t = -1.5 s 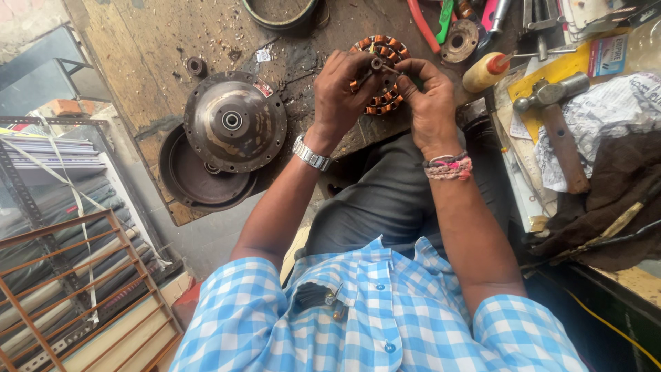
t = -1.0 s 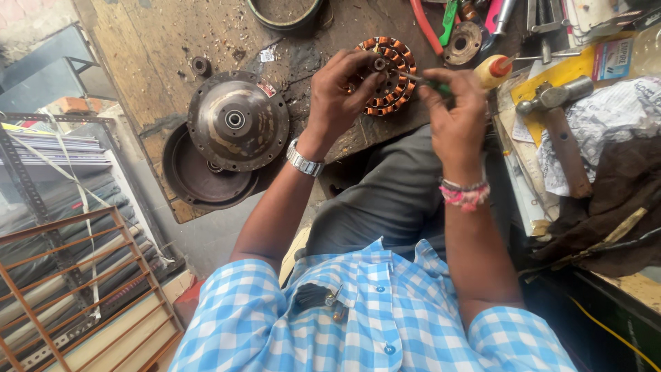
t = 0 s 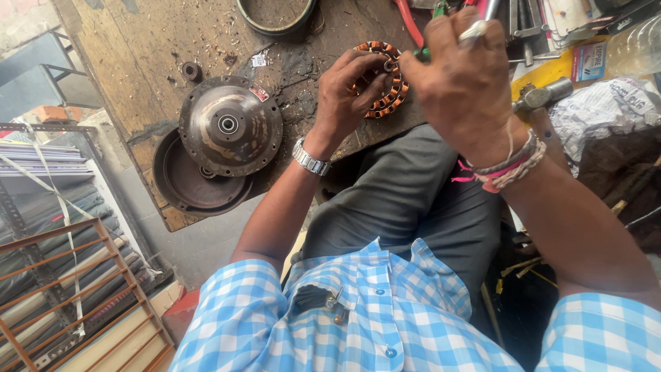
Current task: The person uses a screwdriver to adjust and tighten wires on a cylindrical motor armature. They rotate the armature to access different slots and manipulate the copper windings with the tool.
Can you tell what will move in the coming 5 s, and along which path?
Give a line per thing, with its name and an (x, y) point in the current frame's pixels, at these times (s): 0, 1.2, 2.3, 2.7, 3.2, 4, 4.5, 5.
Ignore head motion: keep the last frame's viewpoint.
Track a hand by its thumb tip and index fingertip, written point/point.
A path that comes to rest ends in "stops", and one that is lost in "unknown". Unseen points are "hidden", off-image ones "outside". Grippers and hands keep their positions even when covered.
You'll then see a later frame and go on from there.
copper-wound motor armature: (376, 80) (379, 79) (393, 82) stops
green-handled screwdriver: (420, 55) (414, 48) (432, 108) (538, 171) outside (654, 224) (638, 249) (441, 101)
left hand: (385, 77)/(383, 59) (388, 81)/(387, 63) (321, 115)/(308, 93) (323, 132)/(315, 112) (505, 215)/(522, 198) (649, 173)/(650, 158) (617, 171)/(630, 133) (344, 96)/(342, 85)
right hand: (424, 67)/(419, 59) (421, 51)/(409, 45) (444, 117)/(435, 105) (532, 183)/(545, 181) outside (631, 187)/(635, 190) (634, 257)/(647, 261) (439, 109)/(451, 95)

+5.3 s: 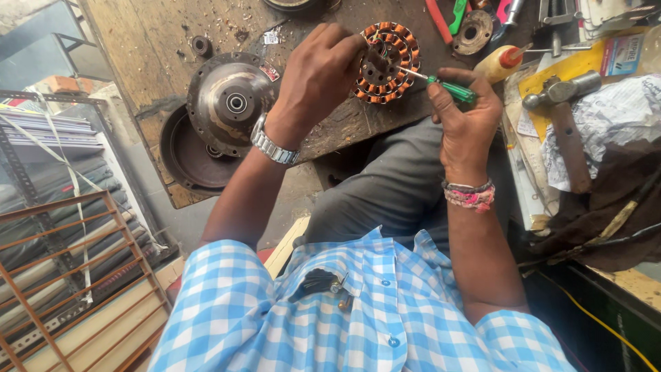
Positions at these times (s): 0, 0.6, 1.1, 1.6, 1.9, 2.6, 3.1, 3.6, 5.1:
copper-wound motor armature: (384, 62) (382, 59) (383, 59) (385, 58) (388, 60) (383, 64) (380, 66) (379, 67) (389, 89)
green-handled screwdriver: (434, 81) (428, 89) (430, 87) (435, 86) (440, 96) (440, 71) (426, 55) (419, 57) (435, 11)
left hand: (358, 57)/(363, 37) (357, 41)/(349, 45) (348, 40)/(346, 34) (375, 46)/(366, 32) (386, 49)/(383, 34) (375, 40)/(380, 22) (373, 44)/(379, 25) (373, 44)/(378, 24) (389, 61)/(393, 56)
right hand: (429, 86)/(443, 74) (424, 93)/(435, 84) (430, 90)/(438, 82) (446, 97)/(449, 81) (457, 98)/(446, 90) (428, 75)/(437, 63) (415, 56)/(428, 46) (405, 55)/(418, 48) (414, 6)/(428, 2)

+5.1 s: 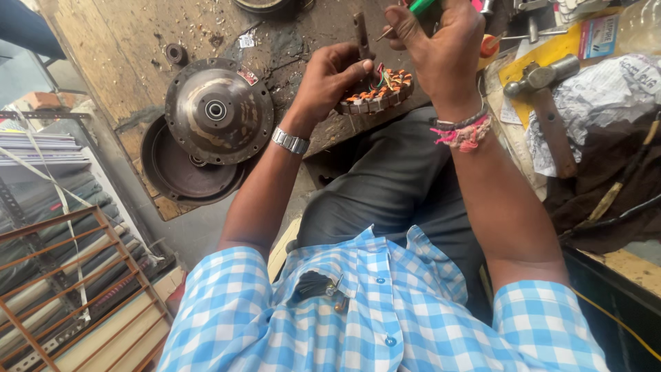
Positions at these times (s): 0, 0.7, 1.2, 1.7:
green-handled screwdriver: (411, 12) (385, 9) (377, 26) (392, 2)
right hand: (390, 9)/(404, 4) (366, 7)/(375, 6) (359, 35)/(369, 20) (369, 1)/(382, 3)

